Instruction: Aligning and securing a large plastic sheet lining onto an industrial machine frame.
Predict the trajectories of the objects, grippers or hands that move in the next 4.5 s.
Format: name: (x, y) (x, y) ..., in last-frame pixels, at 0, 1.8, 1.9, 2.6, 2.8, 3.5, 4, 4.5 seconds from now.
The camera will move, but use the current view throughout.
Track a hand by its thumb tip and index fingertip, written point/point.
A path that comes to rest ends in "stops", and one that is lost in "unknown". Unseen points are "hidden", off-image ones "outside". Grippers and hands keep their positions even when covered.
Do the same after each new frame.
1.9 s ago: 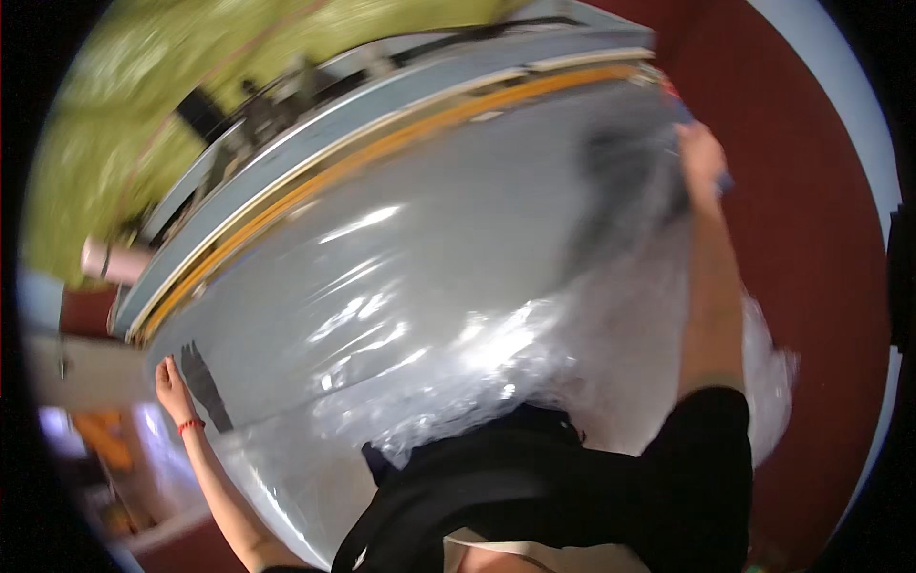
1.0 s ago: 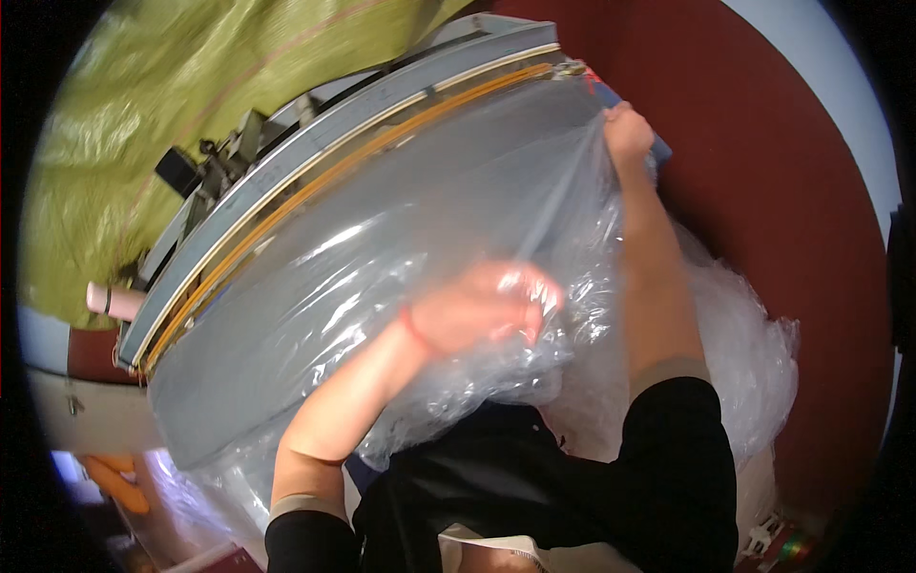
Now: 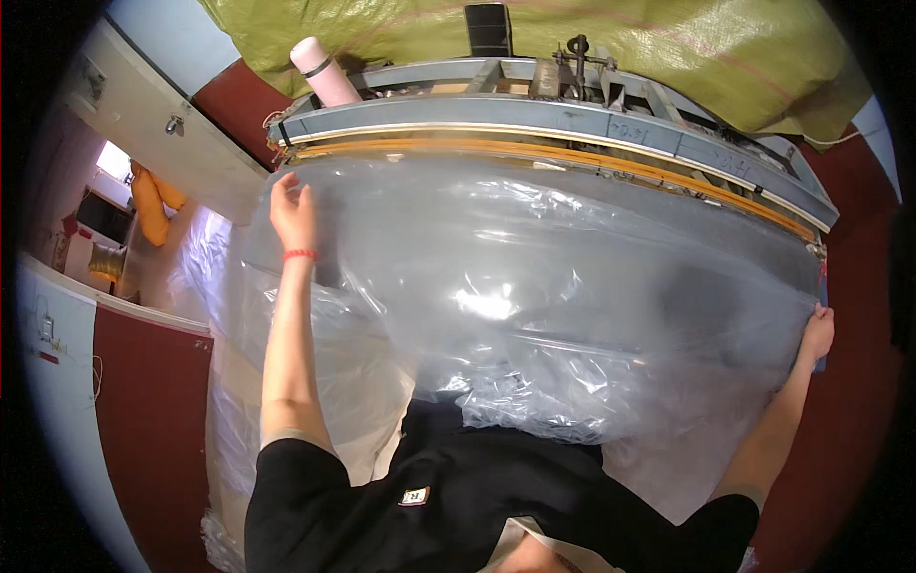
large clear plastic sheet: (530, 308) (530, 312) (534, 313) (587, 289) (586, 284) (565, 302) (475, 346) (423, 359)
left hand: (309, 193)/(299, 179) (385, 178)/(378, 175) (384, 177)/(378, 174) (322, 143)/(323, 156) (313, 148)/(313, 163) (344, 176)/(346, 188) (410, 228)/(407, 234) (412, 244)/(390, 252)
right hand: (821, 301)/(823, 309) (844, 356)/(841, 353) (844, 354)/(840, 351) (807, 233)/(805, 242) (808, 235)/(806, 244) (838, 325)/(839, 324) (530, 250)/(535, 201) (427, 247)/(420, 248)

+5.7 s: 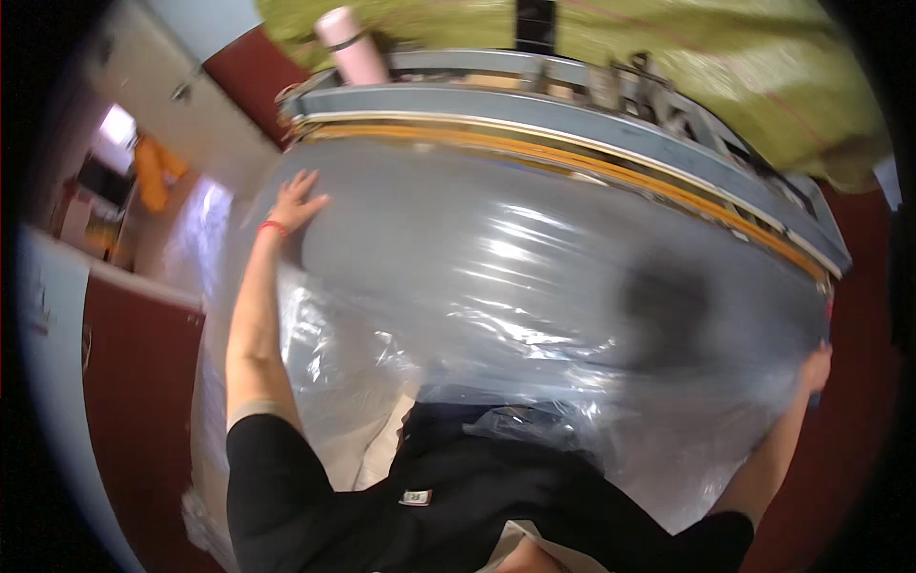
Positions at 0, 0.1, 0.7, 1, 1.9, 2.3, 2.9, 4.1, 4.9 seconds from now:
large clear plastic sheet: (515, 315) (561, 318) (657, 396) (664, 382) (528, 341) (507, 337) (500, 318) (576, 312) (572, 288)
left hand: (323, 201)/(314, 174) (344, 160)/(338, 156) (767, 398)/(767, 380) (695, 480)/(694, 480) (384, 375)/(387, 352) (212, 238)/(218, 250) (353, 258)/(346, 218) (334, 148)/(335, 155) (322, 139)/(328, 141)
right hand: (825, 342)/(826, 346) (820, 346)/(820, 345) (823, 334)/(820, 343) (822, 331)/(820, 337) (823, 331)/(823, 338) (824, 333)/(823, 340) (823, 332)/(822, 338) (842, 323)/(837, 320) (826, 277)/(825, 278)

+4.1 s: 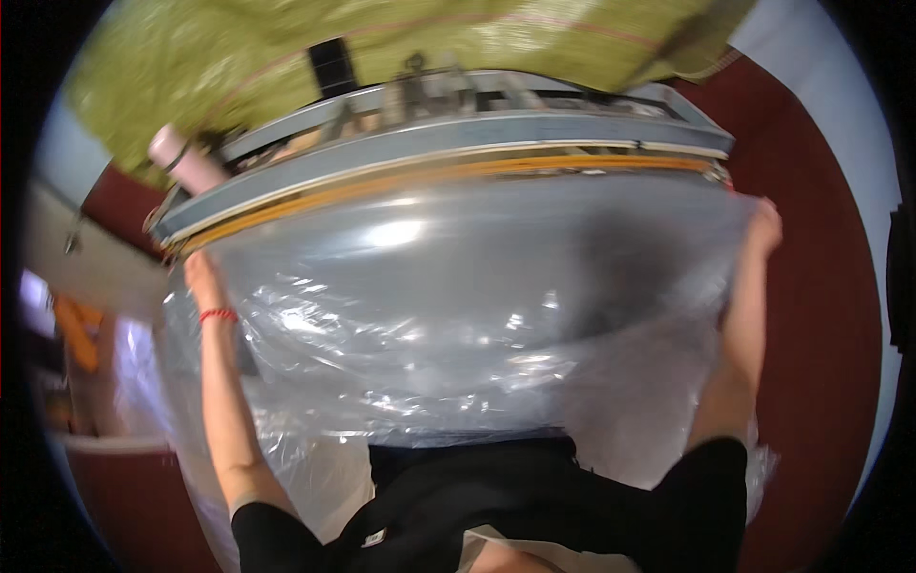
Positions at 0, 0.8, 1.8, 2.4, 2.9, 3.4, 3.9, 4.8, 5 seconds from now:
large clear plastic sheet: (465, 315) (458, 294) (438, 337) (430, 362) (426, 349) (433, 347) (460, 299) (450, 312) (465, 324)
left hand: (218, 241)/(220, 247) (208, 233)/(214, 234) (244, 363)/(236, 345) (314, 361)/(286, 318) (298, 323)/(273, 286) (261, 256)/(257, 258) (241, 213)/(244, 217) (266, 239)/(268, 242) (328, 248)/(322, 251)
right hand: (766, 212)/(760, 211) (731, 177)/(730, 178) (695, 249)/(701, 256) (709, 253)/(714, 262) (710, 254)/(715, 263) (715, 244)/(717, 255) (687, 168)/(685, 174) (720, 270)/(718, 283) (690, 362)/(696, 368)

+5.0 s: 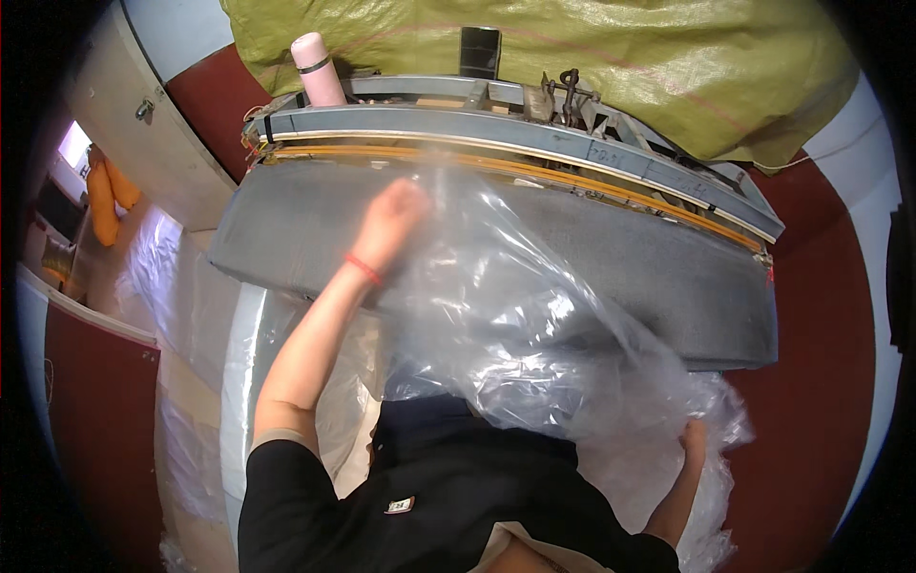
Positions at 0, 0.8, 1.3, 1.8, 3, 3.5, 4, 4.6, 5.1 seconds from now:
large clear plastic sheet: (515, 315) (517, 341) (410, 289) (414, 292) (222, 370) (317, 363) (344, 274) (538, 316) (595, 321)
left hand: (424, 203)/(418, 204) (342, 384)/(341, 383) (226, 207)/(207, 197) (242, 197)/(230, 193) (239, 327)/(236, 315) (240, 341)/(239, 333) (196, 470)/(199, 462) (518, 259)/(548, 198) (664, 247)/(658, 245)
right hand: (692, 410)/(695, 417) (678, 184)/(669, 186) (760, 293)/(760, 296) (762, 288)/(769, 298) (286, 382)/(253, 326) (596, 119)/(547, 94) (585, 201)/(568, 190) (629, 321)/(626, 300) (663, 362)/(675, 334)

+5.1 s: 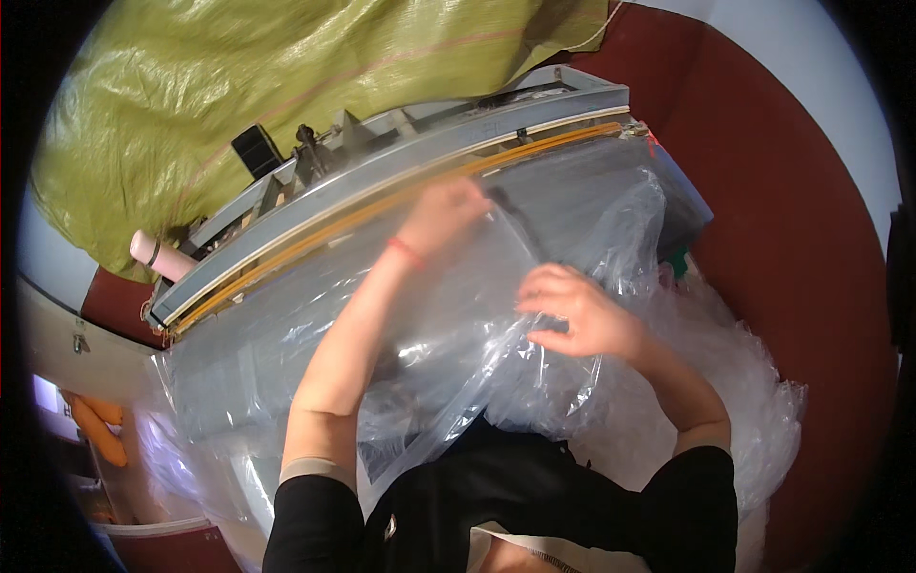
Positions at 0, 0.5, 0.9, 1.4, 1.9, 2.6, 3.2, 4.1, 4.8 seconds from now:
large clear plastic sheet: (444, 329) (494, 310) (524, 309) (395, 356) (360, 365) (377, 362) (395, 320) (362, 341) (384, 379)
left hand: (486, 208)/(479, 211) (459, 264)/(459, 267) (435, 285)/(427, 292) (214, 413)/(218, 408) (210, 389)/(195, 380) (258, 334)/(248, 320) (197, 313)/(203, 320) (196, 320)/(194, 319) (277, 393)/(253, 368)
right hand: (539, 326)/(529, 295) (554, 180)/(557, 190) (639, 177)/(651, 177) (656, 169)/(661, 167) (671, 170)/(678, 173) (716, 160)/(711, 158) (603, 134)/(605, 139) (583, 113)/(591, 112) (610, 186)/(616, 188)

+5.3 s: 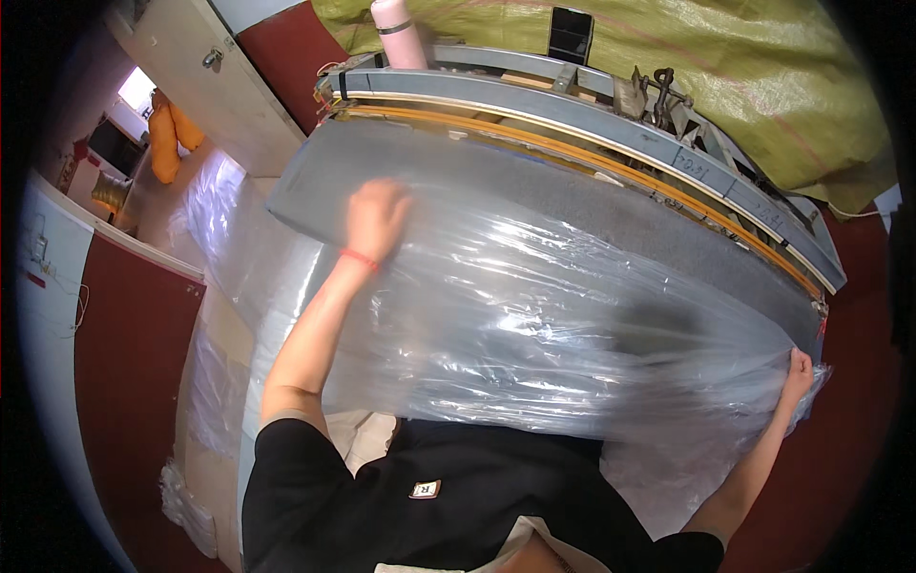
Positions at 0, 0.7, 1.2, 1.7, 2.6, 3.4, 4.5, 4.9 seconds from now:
large clear plastic sheet: (530, 322) (526, 325) (525, 323) (529, 323) (573, 298) (572, 290) (567, 297) (570, 315)
left hand: (412, 204)/(406, 186) (410, 240)/(403, 201) (422, 222)/(419, 200) (399, 229)/(394, 197) (372, 124)/(375, 130) (368, 112)/(374, 116) (245, 215)/(249, 218) (606, 217)/(613, 100)
right hand: (796, 351)/(795, 356) (798, 354)/(797, 358) (799, 353)/(797, 357) (799, 355)/(798, 358) (803, 300)/(800, 300) (808, 285)/(808, 286) (781, 236)/(774, 243) (724, 200)/(721, 209)

